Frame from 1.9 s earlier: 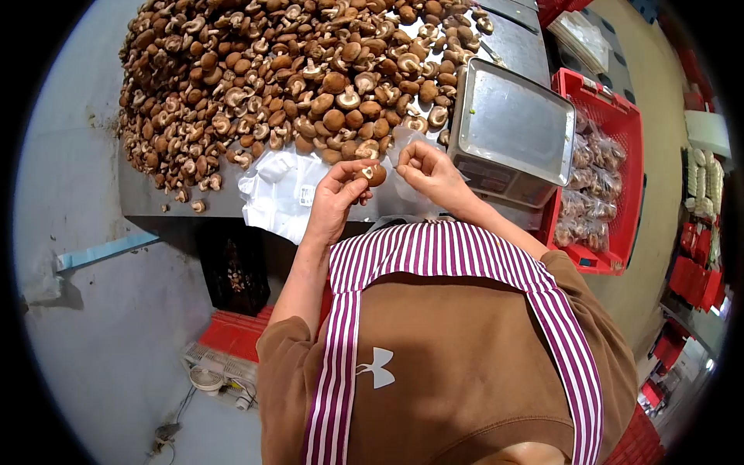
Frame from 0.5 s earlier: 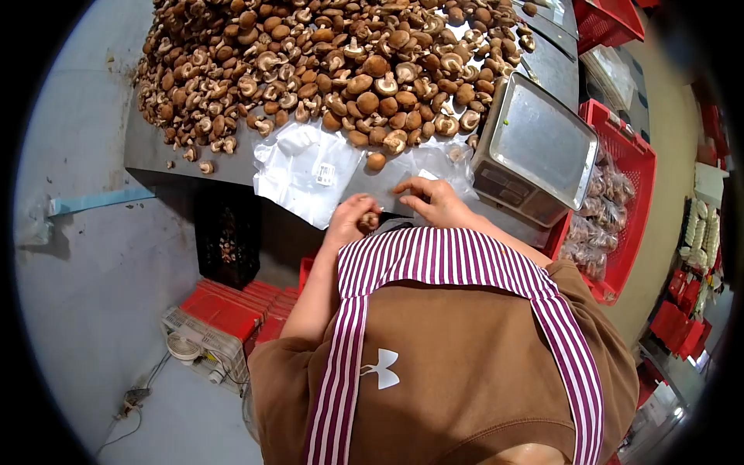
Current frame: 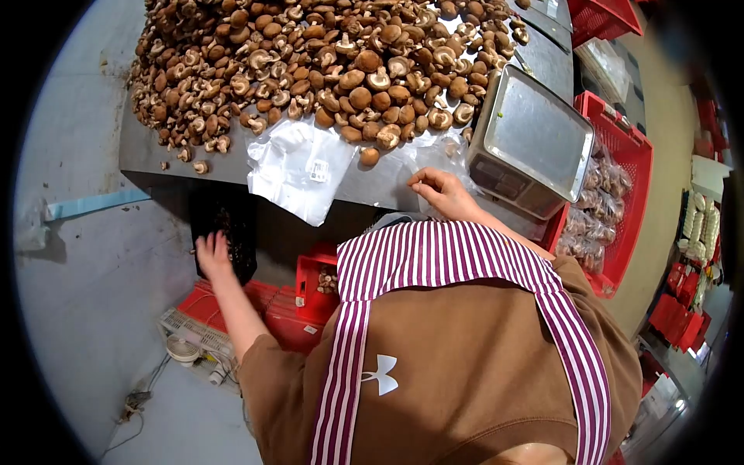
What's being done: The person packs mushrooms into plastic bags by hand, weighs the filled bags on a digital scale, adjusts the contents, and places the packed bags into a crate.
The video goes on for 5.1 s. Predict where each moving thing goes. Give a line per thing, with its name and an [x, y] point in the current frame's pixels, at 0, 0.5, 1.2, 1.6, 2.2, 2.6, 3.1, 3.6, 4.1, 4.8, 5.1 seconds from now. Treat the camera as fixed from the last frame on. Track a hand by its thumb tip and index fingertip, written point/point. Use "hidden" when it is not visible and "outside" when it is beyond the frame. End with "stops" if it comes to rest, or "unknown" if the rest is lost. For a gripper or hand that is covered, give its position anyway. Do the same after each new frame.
clear plastic bag: [428, 169] [440, 166] [432, 171] [437, 173] [412, 189] [424, 182] [421, 183] [419, 177] [394, 176] [376, 104] [378, 101]
brown shiitake mushroom: [370, 156] [373, 151] [380, 127] hidden hidden hidden hidden hidden hidden hidden hidden
brown shiitake mushroom: hidden hidden hidden hidden [372, 119] [197, 244] hidden hidden hidden hidden hidden
bunch of shiitake mushrooms: [374, 109] [374, 109] [374, 109] [374, 109] [374, 109] [374, 109] [374, 109] [374, 109] [374, 109] [374, 69] [385, 64]
left hand: [200, 238]/[207, 234] [371, 163]/[370, 140] [386, 144]/[364, 119] [359, 146]/[357, 152] [375, 121]/[364, 111] [213, 219]/[212, 215] [404, 182]/[404, 174] [339, 175]/[350, 171] [328, 182]/[342, 168] [318, 79]/[334, 85] [333, 63]/[341, 69]
right hand: [416, 187]/[412, 184] [436, 184]/[431, 182] [432, 180]/[428, 178] [446, 173]/[439, 172] [449, 174]/[441, 172] [448, 165]/[440, 165] [463, 187]/[452, 160] [492, 162]/[484, 175] [459, 161]/[440, 155] [431, 51]/[418, 65] [416, 51]/[417, 70]

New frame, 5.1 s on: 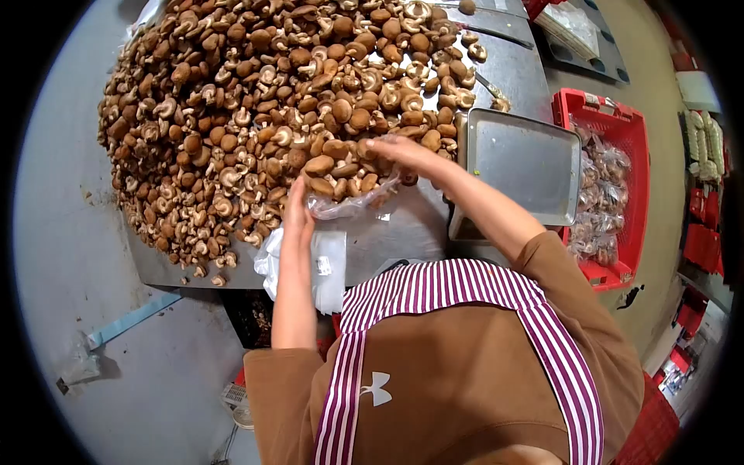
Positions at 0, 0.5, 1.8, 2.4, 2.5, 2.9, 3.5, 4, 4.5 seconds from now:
clear plastic bag: [352, 200] [353, 212] [522, 190] [550, 177] [546, 175] [542, 169] [543, 180] stops
bunch of shiitake mushrooms: [344, 170] [349, 190] [546, 218] [557, 187] [552, 185] [547, 177] [547, 188] stops
brown shiitake mushroom: hidden hidden hidden [379, 122] [370, 142] [296, 230] hidden hidden hidden
brown shiitake mushroom: hidden hidden hidden hidden hidden [336, 198] [336, 198] [347, 195] [470, 284]
left hand: [297, 176]/[307, 172] [331, 183]/[326, 176] [401, 197]/[408, 179] [393, 130]/[388, 125] [390, 138]/[390, 136] [288, 245]/[294, 238] [309, 220]/[295, 207] [355, 197]/[343, 187] [468, 274]/[470, 265]
right hand: [369, 142]/[380, 147] [364, 178]/[369, 168] [631, 253]/[618, 230] [601, 229]/[593, 218] [597, 225]/[588, 214] [589, 206]/[580, 196] [597, 219]/[588, 209] [621, 250]/[624, 236] [469, 300]/[472, 267]

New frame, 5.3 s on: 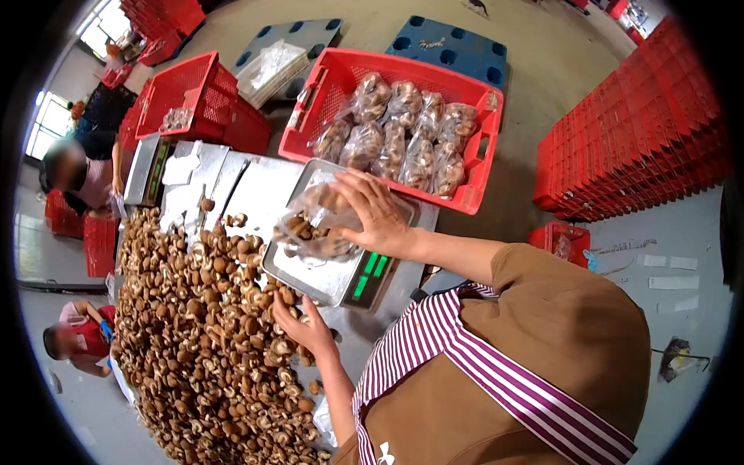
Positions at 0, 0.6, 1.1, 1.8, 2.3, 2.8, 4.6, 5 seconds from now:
clear plastic bag: [320, 223] [309, 219] [321, 242] [323, 254] [326, 252] [328, 224] hidden hidden
bunch of shiitake mushrooms: [316, 232] [309, 218] [324, 245] [329, 256] [329, 254] [326, 229] hidden hidden
left hand: [306, 297]/[278, 293] [275, 232]/[280, 232] [311, 229]/[313, 220] [267, 250]/[272, 252] [259, 256]/[268, 251] [385, 213]/[375, 193] unknown
right hand: [342, 228]/[336, 186] [337, 179]/[336, 188] [307, 201]/[296, 214] [341, 232]/[340, 229] [335, 237]/[334, 229] [342, 188]/[333, 184] unknown

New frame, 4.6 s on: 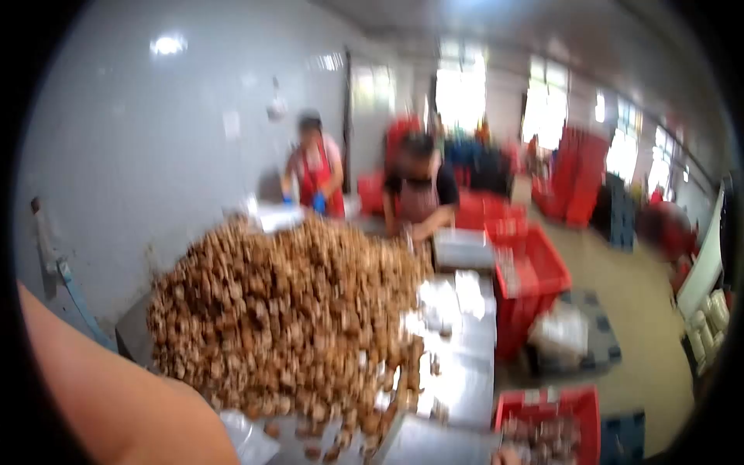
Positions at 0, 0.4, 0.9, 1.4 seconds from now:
labelled plastic bag: [246, 439] [246, 439] [229, 440] [238, 443]

